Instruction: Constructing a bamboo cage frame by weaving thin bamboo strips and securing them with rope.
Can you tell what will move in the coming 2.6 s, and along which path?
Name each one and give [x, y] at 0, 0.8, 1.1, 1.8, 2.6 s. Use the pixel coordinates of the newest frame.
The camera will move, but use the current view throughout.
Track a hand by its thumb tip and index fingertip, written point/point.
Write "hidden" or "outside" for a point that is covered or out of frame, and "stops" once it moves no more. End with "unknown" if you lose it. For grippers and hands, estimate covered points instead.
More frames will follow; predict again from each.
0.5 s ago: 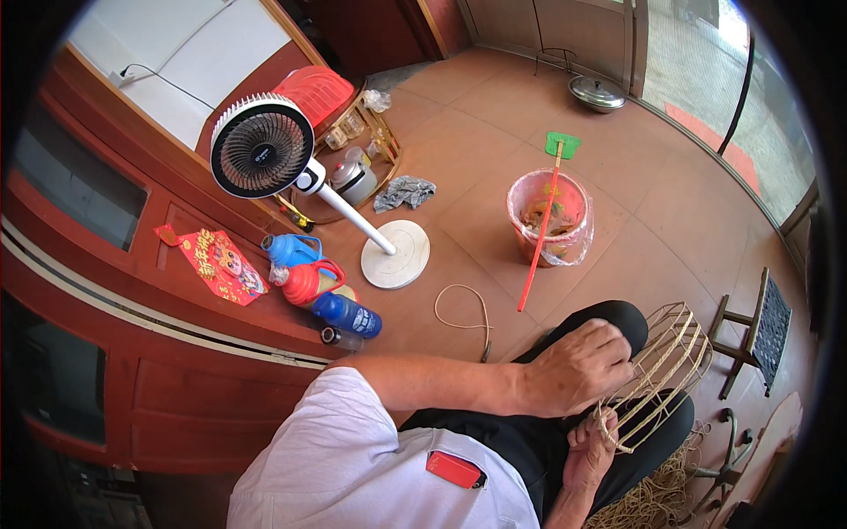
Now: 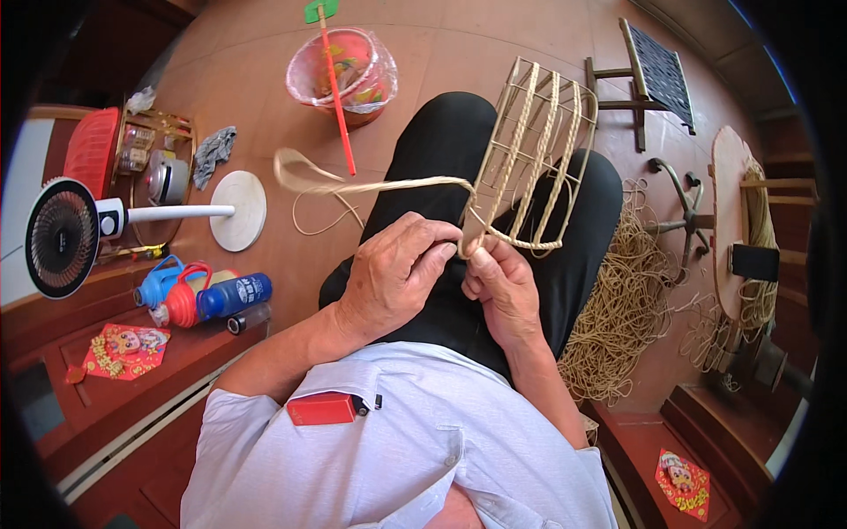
tan weaving rope strand: [377, 186] [487, 288] [495, 331] [495, 79] [471, 145]
left hand: [447, 249]/[452, 235] [476, 349]/[457, 336] [464, 430]/[451, 409] [492, 216]/[497, 203] [482, 232]/[496, 225]
right hand: [478, 248]/[464, 252] [500, 268]/[511, 251] [497, 242]/[500, 233] [523, 197]/[537, 199] [529, 228]/[528, 158]

